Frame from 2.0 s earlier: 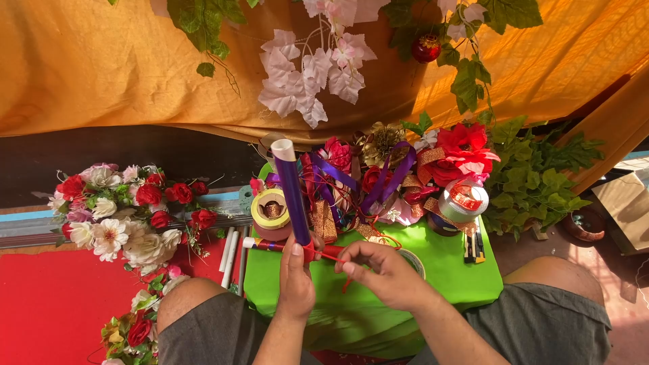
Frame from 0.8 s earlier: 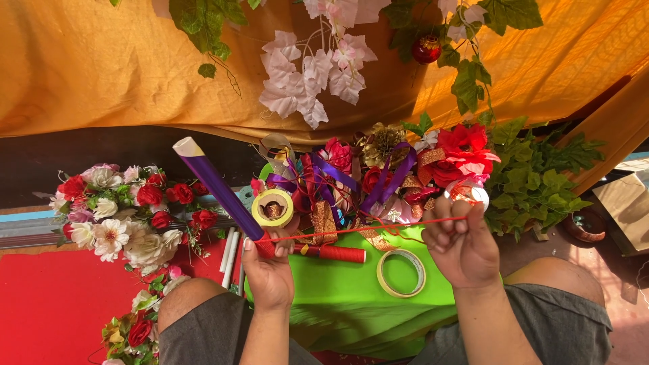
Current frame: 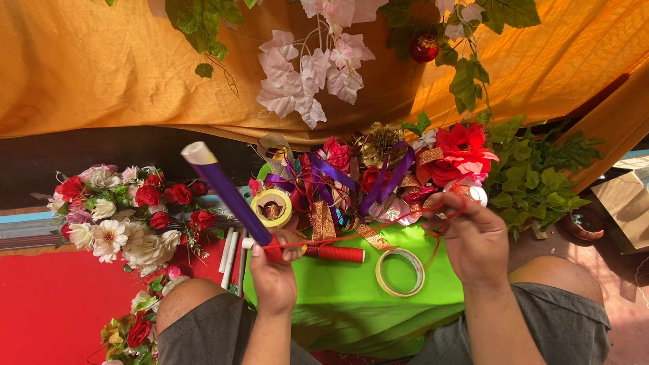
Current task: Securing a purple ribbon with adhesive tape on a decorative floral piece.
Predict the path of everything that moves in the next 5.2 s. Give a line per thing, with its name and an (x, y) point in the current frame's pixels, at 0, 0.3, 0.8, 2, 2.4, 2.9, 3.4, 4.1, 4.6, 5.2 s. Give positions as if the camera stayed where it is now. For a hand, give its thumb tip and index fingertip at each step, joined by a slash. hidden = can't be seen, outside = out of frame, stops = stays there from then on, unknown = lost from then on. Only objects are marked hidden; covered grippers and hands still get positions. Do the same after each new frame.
purple ribbon-wrapped tube: (232, 202) (239, 205) (246, 202) (334, 204) (346, 206) (347, 207) (365, 220) (352, 216) (364, 217) (356, 218)
thin red cord: (370, 231) (365, 228) (383, 248) (340, 257) (347, 255) (350, 256) (357, 268) stops
left hand: (259, 246)/(280, 244) (266, 246)/(296, 253) (264, 246)/(290, 254) (318, 249)/(348, 242) (330, 252)/(354, 242) (331, 258)/(357, 237) (337, 266)/(362, 280) (341, 255)/(362, 273) (343, 252)/(367, 260) (340, 257)/(360, 276)
right hand: (449, 216)/(446, 199) (417, 216)/(419, 206) (405, 227)/(422, 179) (351, 266)/(350, 249) (352, 256)/(355, 257) (358, 253)/(355, 250) (363, 261)/(346, 262) (365, 256)/(354, 246) (363, 258)/(353, 257) (362, 258)/(355, 254)

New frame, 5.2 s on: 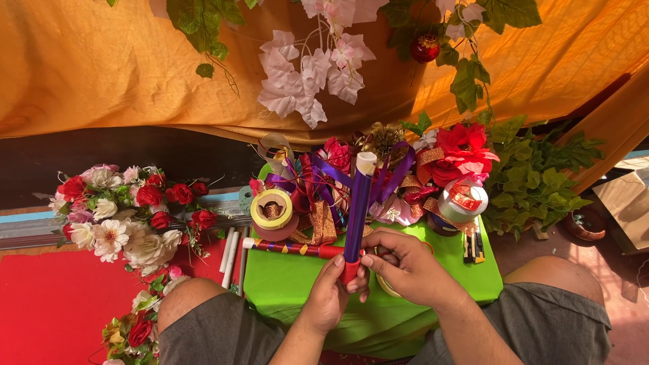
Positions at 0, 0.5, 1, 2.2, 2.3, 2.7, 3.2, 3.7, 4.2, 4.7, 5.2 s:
purple ribbon-wrapped tube: (357, 218) (371, 216) (362, 224) (363, 227) (366, 221) (357, 221) (358, 229) (358, 220) (358, 225) (358, 217) (359, 231)
left hand: (341, 257)/(361, 276) (350, 252)/(368, 258) (344, 261)/(362, 279) (345, 258)/(362, 277) (347, 251)/(368, 255) (343, 256)/(364, 271) (342, 257)/(361, 282) (344, 255)/(364, 260) (343, 256)/(363, 276) (344, 254)/(363, 256) (344, 258)/(362, 278)
right hand: (363, 258)/(356, 254) (366, 256)/(362, 255) (363, 263)/(347, 256) (359, 264)/(353, 270) (364, 257)/(361, 258) (362, 257)/(354, 256) (358, 264)/(350, 269) (361, 255)/(352, 253) (361, 260)/(346, 253) (363, 252)/(356, 248) (359, 265)/(350, 268)

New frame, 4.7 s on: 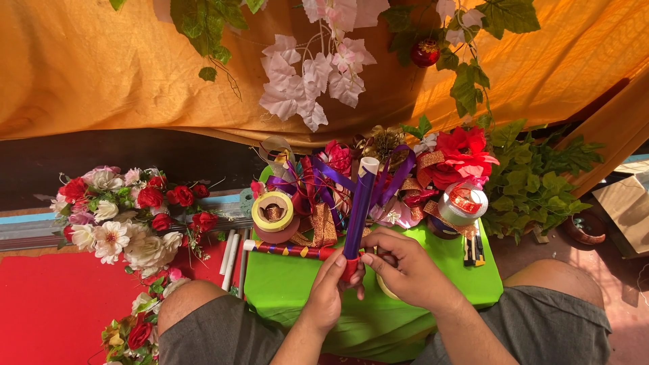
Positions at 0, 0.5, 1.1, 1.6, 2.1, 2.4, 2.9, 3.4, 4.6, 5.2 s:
purple ribbon-wrapped tube: (358, 220) (359, 234) (358, 228) (366, 224) (357, 229) (359, 232) (356, 228) (363, 233) (372, 217) (367, 214)
left hand: (345, 257)/(363, 259) (344, 261)/(362, 281) (340, 261)/(358, 269) (344, 252)/(367, 260) (339, 261)/(359, 271) (343, 257)/(365, 268) (339, 259)/(361, 264) (345, 255)/(366, 269) (349, 252)/(359, 249) (359, 256)/(371, 253)
right hand: (363, 256)/(357, 251) (359, 268)/(350, 271) (360, 263)/(351, 256) (363, 258)/(359, 256) (361, 263)/(348, 256) (357, 266)/(351, 267) (360, 260)/(352, 256) (360, 266)/(353, 269) (366, 250)/(357, 242) (365, 247)/(359, 248)

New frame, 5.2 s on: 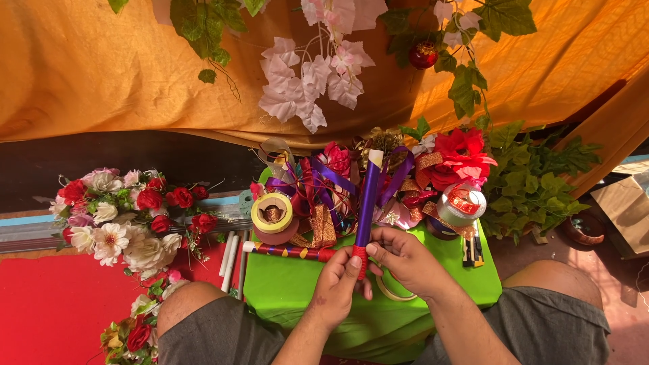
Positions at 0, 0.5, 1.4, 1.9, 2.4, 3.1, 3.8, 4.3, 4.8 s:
purple ribbon-wrapped tube: (366, 215) (366, 215) (364, 215) (363, 215) (367, 219) (353, 226) (357, 234) (361, 220) (354, 228)
thin red cord: (361, 252) (360, 252) (360, 253) (359, 253) (361, 260) (354, 263) (352, 273) (356, 258) (352, 266)
left hand: (359, 257)/(371, 254) (358, 257)/(372, 253) (357, 258)/(374, 256) (354, 257)/(373, 250) (350, 262)/(375, 265) (343, 260)/(361, 271) (340, 263)/(359, 288) (349, 256)/(361, 257) (338, 259)/(359, 275)
right hand: (365, 248)/(359, 249) (365, 248)/(360, 248) (365, 250)/(362, 249) (365, 251)/(359, 253) (366, 258)/(357, 258) (359, 259)/(349, 257) (358, 268)/(348, 265) (359, 256)/(355, 255) (358, 260)/(350, 256)

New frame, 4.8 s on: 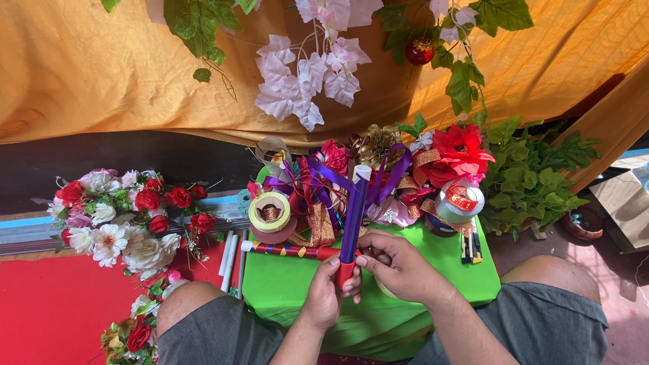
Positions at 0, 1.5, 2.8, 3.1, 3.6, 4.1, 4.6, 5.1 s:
purple ribbon-wrapped tube: (352, 226) (348, 227) (350, 228) (358, 222) (340, 217) (297, 210) (336, 216) (346, 216)
thin red cord: (350, 265) (347, 265) (348, 266) (354, 259) (347, 254) (385, 228) (346, 254) (349, 255)
left hand: (337, 258)/(357, 274) (333, 253)/(355, 271) (335, 257)/(355, 272) (340, 250)/(360, 259) (330, 249)/(346, 254) (299, 244)/(323, 249) (328, 251)/(344, 257) (336, 251)/(351, 257)
right hand: (357, 259)/(348, 254) (355, 259)/(344, 250) (355, 262)/(339, 254) (358, 256)/(359, 259) (358, 253)/(364, 259) (484, 203)/(473, 223) (354, 259)/(355, 246) (355, 254)/(357, 255)

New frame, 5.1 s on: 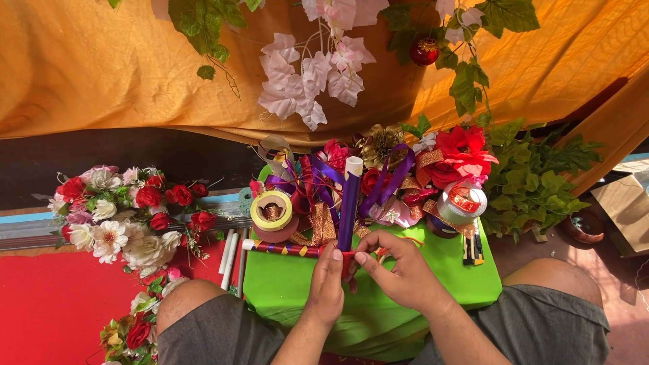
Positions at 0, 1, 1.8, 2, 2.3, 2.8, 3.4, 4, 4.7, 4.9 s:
purple ribbon-wrapped tube: (348, 216) (352, 222) (360, 224) (356, 224) (353, 232) (359, 218) (355, 223) (361, 230) (355, 219) (355, 221)
thin red cord: (351, 254) (353, 261) (356, 262) (356, 263) (353, 271) (357, 255) (354, 259) (355, 265) (355, 255) (354, 257)
left hand: (338, 251)/(353, 257) (345, 256)/(362, 267) (347, 256)/(364, 260) (342, 255)/(364, 273) (339, 258)/(357, 287) (350, 255)/(363, 254) (346, 259)/(360, 254) (345, 255)/(362, 277) (344, 252)/(357, 255) (344, 254)/(358, 259)
right hand: (357, 254)/(359, 255) (360, 258)/(360, 254) (362, 257)/(352, 256) (363, 257)/(354, 252) (358, 263)/(342, 259) (361, 251)/(362, 253) (360, 255)/(360, 256) (358, 262)/(351, 264) (364, 255)/(367, 257) (363, 255)/(369, 258)

